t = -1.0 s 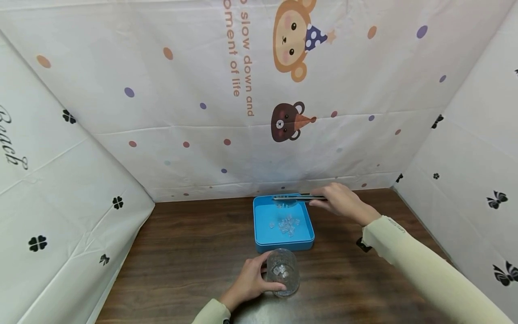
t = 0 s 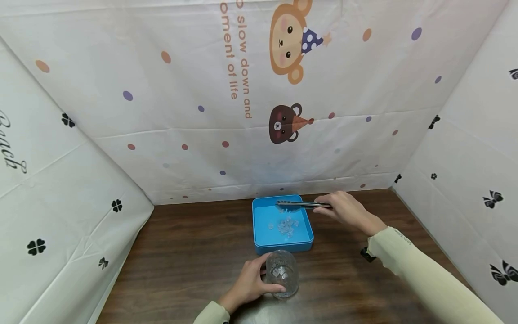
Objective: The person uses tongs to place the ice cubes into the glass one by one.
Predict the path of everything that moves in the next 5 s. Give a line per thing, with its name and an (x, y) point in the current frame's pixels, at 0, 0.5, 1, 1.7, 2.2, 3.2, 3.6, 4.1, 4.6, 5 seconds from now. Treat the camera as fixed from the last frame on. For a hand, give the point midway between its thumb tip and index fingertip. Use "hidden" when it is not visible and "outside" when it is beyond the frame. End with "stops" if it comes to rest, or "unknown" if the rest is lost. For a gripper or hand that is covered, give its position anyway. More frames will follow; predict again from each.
metal tongs: (301, 204) (301, 204) (301, 213) (303, 237) (303, 243) (302, 243) (302, 243) (299, 234) (294, 219) (290, 210)
clear ice cube: (287, 210) (287, 209) (284, 218) (282, 243) (281, 249) hidden hidden hidden hidden hidden
right hand: (317, 209) (318, 209) (319, 217) (322, 240) (322, 246) (320, 248) (320, 247) (315, 238) (310, 222) (304, 213)

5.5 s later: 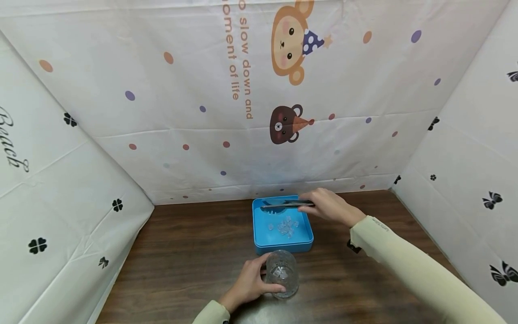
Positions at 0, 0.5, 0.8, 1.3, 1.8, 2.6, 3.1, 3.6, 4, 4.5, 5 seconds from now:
metal tongs: (287, 205) (287, 204) (286, 204) (282, 211) (281, 215) (281, 215) (281, 215) (282, 214) (285, 211) (291, 207) (297, 199)
clear ice cube: (270, 227) (270, 227) (270, 227) (270, 227) (270, 227) (271, 226) (271, 225) (272, 225) (273, 222) (278, 216) (283, 205)
right hand: (299, 208) (300, 205) (299, 205) (295, 213) (294, 216) (295, 217) (295, 218) (297, 219) (300, 217) (306, 213) (313, 207)

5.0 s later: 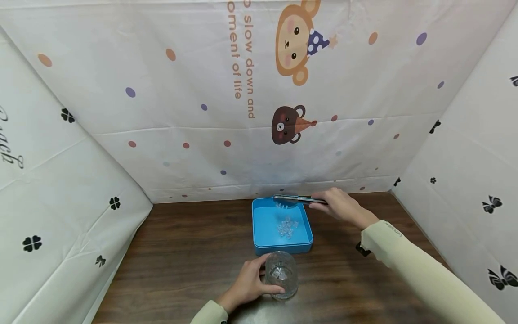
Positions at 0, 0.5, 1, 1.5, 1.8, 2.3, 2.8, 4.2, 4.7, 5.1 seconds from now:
metal tongs: (297, 200) (299, 200) (304, 202) (307, 212) (307, 221) (310, 240) (311, 248) (308, 248) (308, 245) (307, 242)
clear ice cube: (283, 206) (285, 205) (288, 207) (289, 217) (288, 226) (287, 245) (286, 252) hidden hidden hidden
right hand: (313, 208) (316, 209) (320, 211) (325, 220) (326, 228) (328, 248) (330, 258) (325, 256) (325, 253) (324, 247)

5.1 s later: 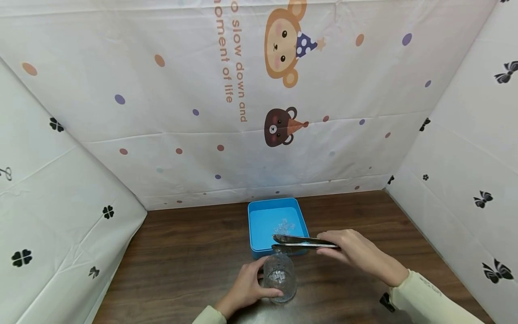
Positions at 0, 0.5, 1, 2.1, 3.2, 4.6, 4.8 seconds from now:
metal tongs: (303, 243) (301, 226) (300, 210) (299, 200) (290, 210) stops
right hand: (320, 247) (317, 232) (316, 217) (314, 207) (306, 215) stops

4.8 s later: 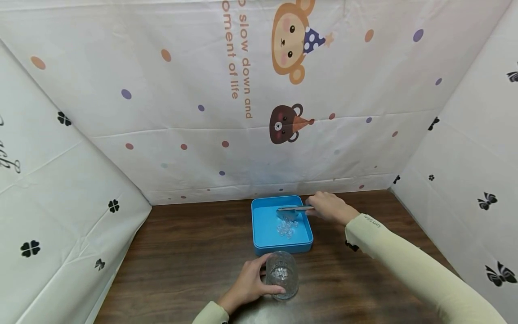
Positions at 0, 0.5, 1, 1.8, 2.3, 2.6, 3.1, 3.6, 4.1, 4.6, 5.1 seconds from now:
metal tongs: (295, 209) (295, 207) (294, 202) (296, 198) (296, 198) (297, 198) (297, 207) (298, 223) (299, 237) (298, 242) (298, 244)
clear ice cube: (287, 221) (287, 218) (286, 213) (283, 205) (283, 204) (283, 204) (281, 213) (281, 230) (280, 244) (279, 250) hidden
right hand: (310, 214) (310, 213) (311, 210) (311, 206) (313, 207) (315, 208) (319, 218) (321, 234) (323, 248) (322, 253) (320, 254)

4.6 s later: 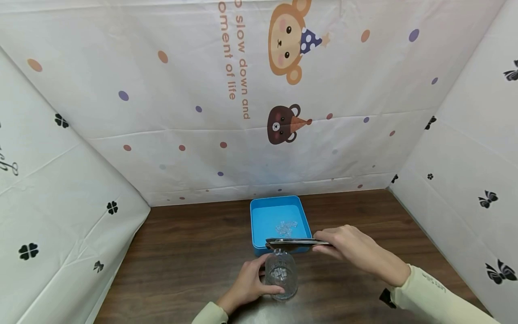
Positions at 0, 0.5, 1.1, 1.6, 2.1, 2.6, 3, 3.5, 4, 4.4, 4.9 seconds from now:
metal tongs: (296, 242) (296, 244) (297, 243) (298, 242) (296, 237) (295, 227) (295, 213) (298, 201) (298, 198) (298, 198) (293, 206)
right hand: (321, 252) (318, 253) (318, 253) (319, 251) (317, 247) (314, 235) (314, 223) (315, 209) (314, 206) (313, 206) (310, 212)

